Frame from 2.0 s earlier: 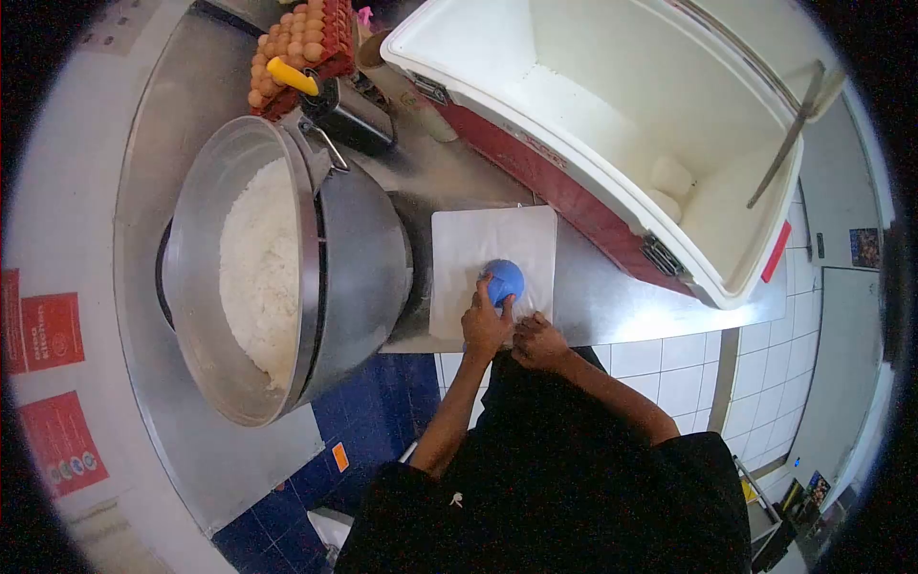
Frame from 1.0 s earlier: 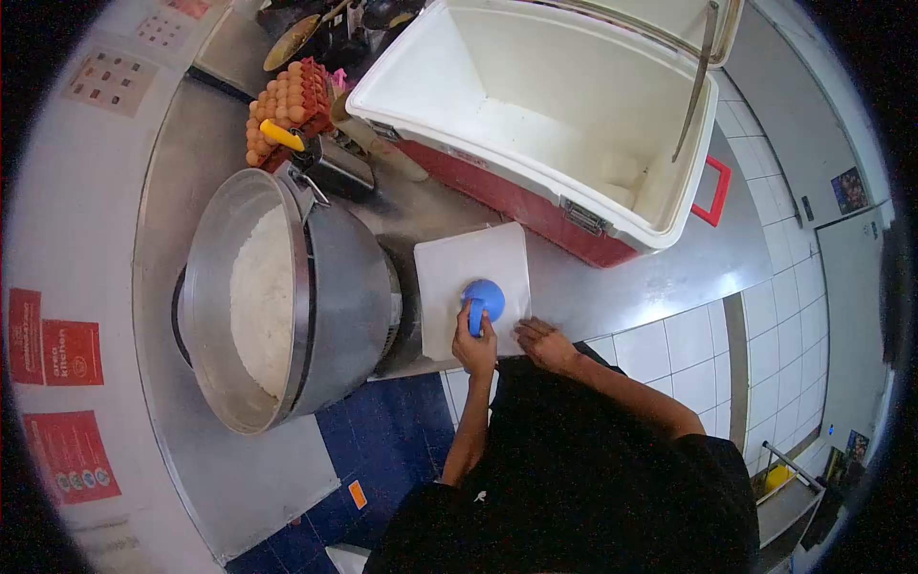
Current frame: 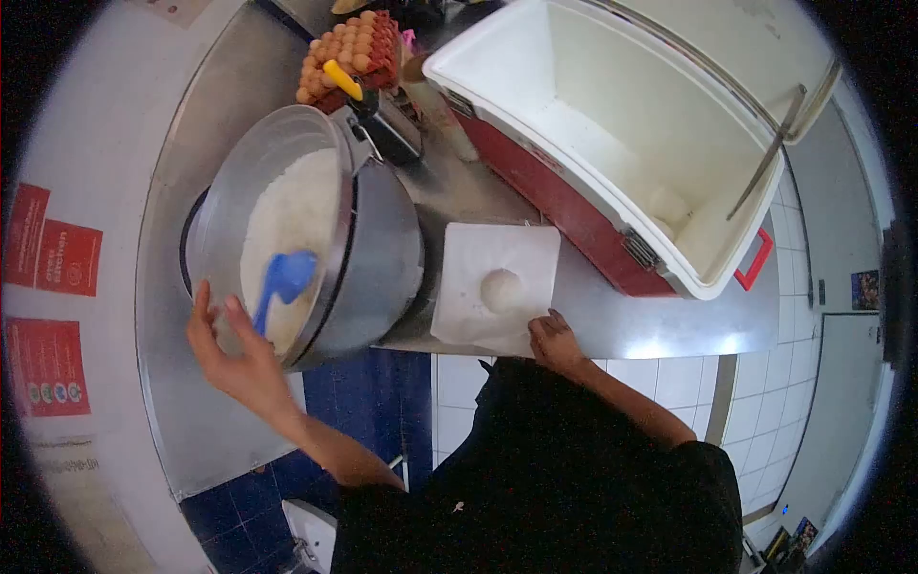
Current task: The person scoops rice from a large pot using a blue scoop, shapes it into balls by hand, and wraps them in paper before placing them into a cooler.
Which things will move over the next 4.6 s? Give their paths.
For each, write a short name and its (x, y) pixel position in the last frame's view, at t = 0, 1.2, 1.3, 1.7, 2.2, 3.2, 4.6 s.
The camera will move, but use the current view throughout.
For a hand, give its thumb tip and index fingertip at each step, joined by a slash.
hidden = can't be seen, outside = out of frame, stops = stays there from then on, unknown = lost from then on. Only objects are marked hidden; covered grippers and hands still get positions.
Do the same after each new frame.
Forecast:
white paper wrapper with rice: (496, 288) (492, 307) (495, 308) (489, 312) (490, 314) (495, 312) (503, 295)
left hand: (258, 301)/(231, 296) (466, 309)/(460, 311) (468, 313)/(459, 314) (487, 336)/(481, 325) (467, 329)/(465, 322) (474, 308)/(473, 291) (479, 296)/(481, 286)
right hand: (540, 336)/(532, 325) (531, 319)/(535, 322) (530, 319)/(539, 321) (523, 311)/(527, 304) (518, 333)/(515, 342) (525, 324)/(516, 319) (525, 303)/(533, 289)

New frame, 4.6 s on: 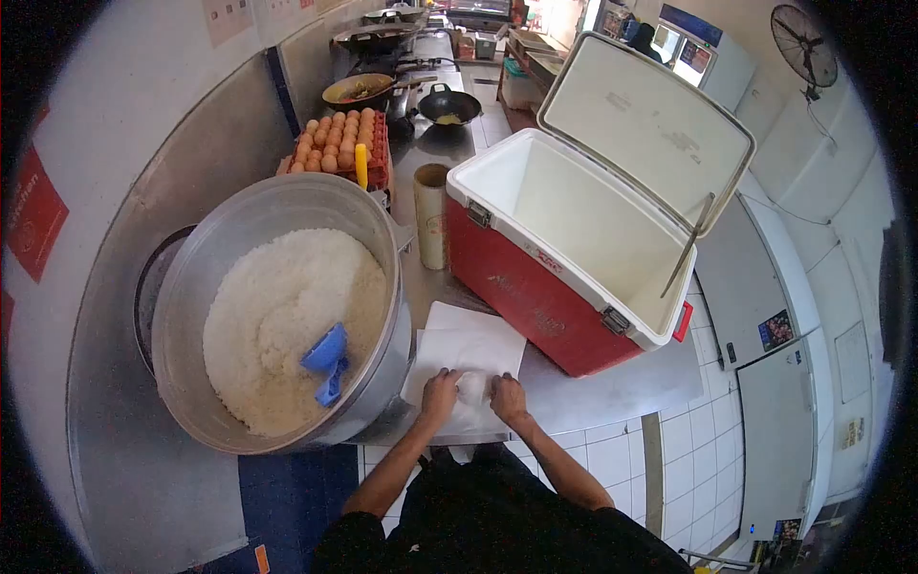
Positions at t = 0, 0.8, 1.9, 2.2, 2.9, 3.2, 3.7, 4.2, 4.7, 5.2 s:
blue rice scoop: (327, 357) (327, 357) (327, 357) (330, 353) (324, 346) (307, 323) (324, 309) (335, 343) (284, 330) (313, 375)
white paper wrapper with rice: (472, 387) (472, 380) (571, 213) (552, 310) hidden hidden hidden hidden hidden hidden
white paper wrapper with rice: (473, 342) (473, 342) (473, 342) (473, 342) (473, 342) (473, 342) (465, 369) (466, 373) (463, 372) (469, 378)
left hand: (455, 387)/(456, 378) (468, 397)/(457, 377) (467, 295)/(463, 296) (343, 344)/(339, 355) (314, 379)/(313, 353) (302, 334)/(313, 304) (310, 301)/(312, 296) (325, 333)/(336, 341) (272, 322)/(287, 326) (308, 369)/(317, 379)
right hand: (491, 394)/(497, 381) (484, 388)/(490, 377) (562, 222)/(566, 211) (540, 306)/(547, 295) (542, 228)/(537, 219) (508, 322)/(506, 314) (508, 412)/(517, 402) (509, 408)/(512, 406) (497, 407)/(496, 402) (516, 415)/(514, 407)

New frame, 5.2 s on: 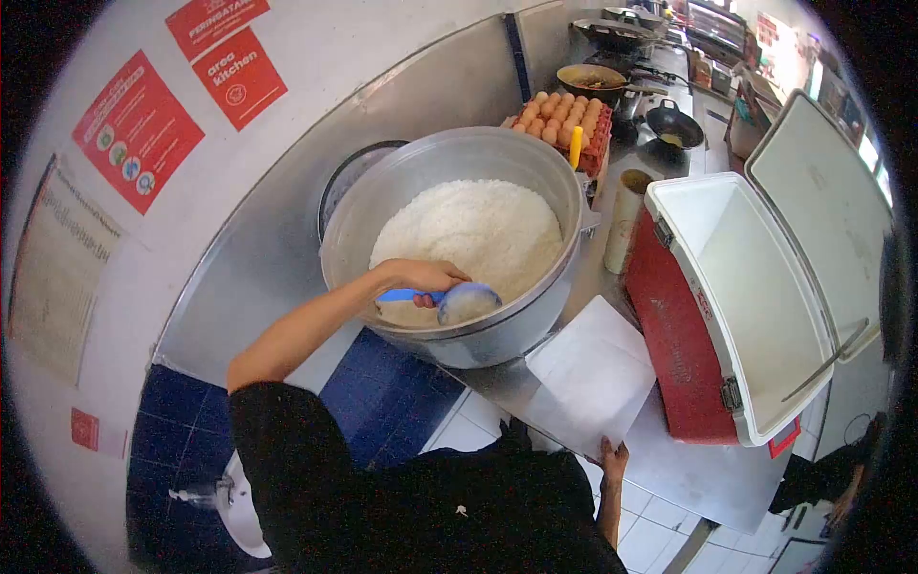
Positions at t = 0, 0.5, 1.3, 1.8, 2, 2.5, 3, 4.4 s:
blue rice scoop: (460, 303) (446, 317) (580, 395) (573, 397) (576, 377) (458, 258) stops
left hand: (460, 290)/(462, 302) (503, 295)/(543, 312) (600, 403)/(597, 375) (581, 400)/(575, 397) (582, 387)/(575, 378) (550, 305)/(537, 276) (563, 382)/(561, 373) (580, 372)/(587, 365)
right hand: (604, 437)/(608, 430) (600, 429)/(606, 422) (597, 433)/(602, 428) (598, 431)/(599, 427) (603, 433)/(610, 422) (607, 437)/(602, 411) (619, 402)/(620, 408) (625, 394)/(622, 381)

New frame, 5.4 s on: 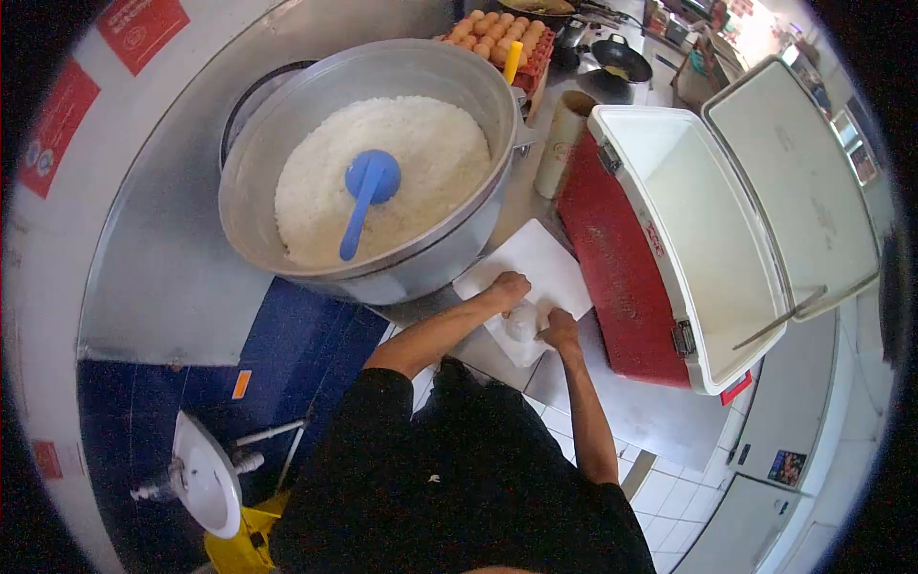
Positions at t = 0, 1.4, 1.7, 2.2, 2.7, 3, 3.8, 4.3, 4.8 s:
blue rice scoop: (370, 182) (370, 182) (370, 182) (374, 185) (377, 147) (427, 127) (444, 205) (399, 211) (535, 336)
white paper wrapper with rice: (522, 323) (714, 292) (670, 221) hidden hidden hidden hidden hidden hidden
white paper wrapper with rice: (531, 273) (531, 273) (531, 273) (531, 273) (531, 273) (531, 273) (531, 273) (526, 297) (530, 316)
left hand: (504, 309)/(514, 292) (661, 345)/(658, 291) (537, 190)/(513, 170) (394, 199)/(380, 164) (363, 125)/(372, 114) (409, 99)/(415, 98) (428, 176)/(438, 190) (420, 198)/(455, 232) (537, 342)/(529, 313)
right hand: (539, 333)/(554, 313) (706, 279)/(706, 267) (663, 229)/(674, 228) (635, 306)/(634, 298) (696, 155)/(694, 153) (609, 244)/(609, 239) (555, 284)/(550, 284) (509, 372)/(509, 350) (517, 393)/(520, 375)

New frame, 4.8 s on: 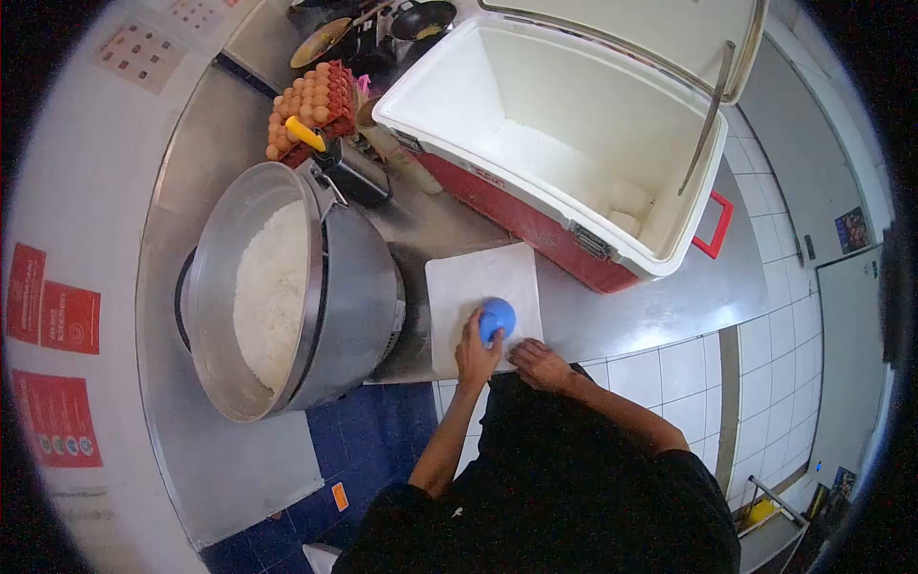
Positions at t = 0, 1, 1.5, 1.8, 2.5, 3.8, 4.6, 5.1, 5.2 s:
blue rice scoop: (496, 320) (489, 311) (398, 298) (277, 269) (305, 283) stops
left hand: (496, 327)/(471, 308) (489, 323)/(474, 311) (391, 324)/(369, 308) (276, 302)/(257, 288) (456, 293)/(452, 291) (466, 306)/(464, 300) (465, 283)/(453, 256) (461, 330)/(457, 319) (461, 330)/(456, 316)
right hand: (522, 375)/(512, 358) (529, 362)/(525, 352) (532, 362)/(523, 349) (532, 355)/(525, 345) (512, 288)/(518, 280) (510, 301)/(507, 312) (503, 289)/(495, 285) (511, 324)/(503, 312) (512, 323)/(506, 310)

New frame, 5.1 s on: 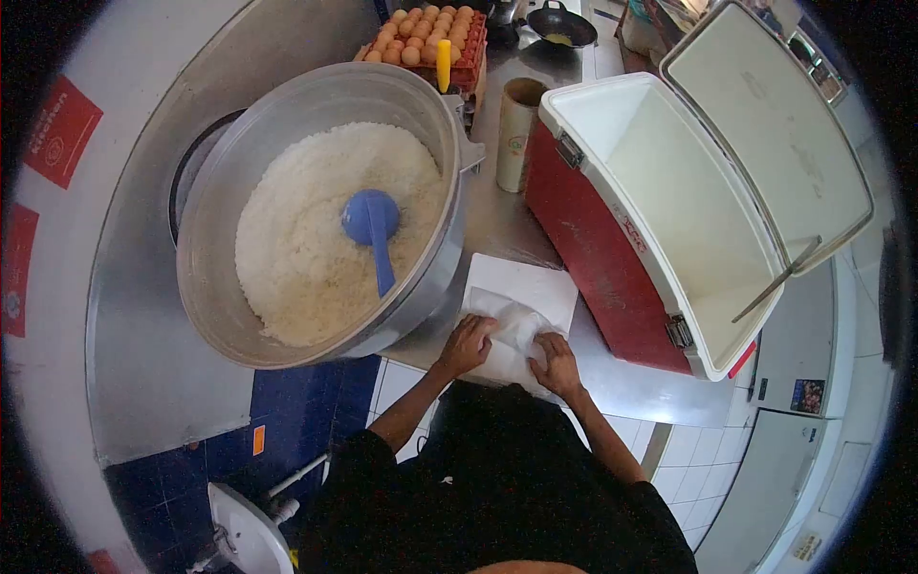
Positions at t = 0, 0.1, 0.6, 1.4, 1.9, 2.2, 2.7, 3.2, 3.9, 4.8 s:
blue rice scoop: (372, 224) (372, 224) (372, 224) (372, 224) (372, 224) (372, 224) (380, 215) (360, 165) (400, 258) (470, 326)
white paper wrapper with rice: (514, 333) (512, 332) (519, 324) (537, 314) (730, 341) (661, 202) hidden hidden hidden hidden
left hand: (490, 337)/(492, 327) (490, 337)/(492, 323) (503, 308)/(505, 300) (519, 315)/(514, 301) (668, 374)/(654, 309) (559, 228)/(542, 219) (381, 247)/(366, 204) (344, 166)/(349, 141) (386, 229)/(394, 240) (459, 312)/(498, 324)
right hand: (540, 353)/(538, 339) (537, 351)/(538, 337) (537, 334)/(547, 310) (540, 321)/(549, 307) (701, 353)/(714, 303) (657, 214)/(662, 205) (642, 272)/(645, 248) (638, 258)/(638, 250) (532, 319)/(530, 319) (511, 393)/(517, 375)

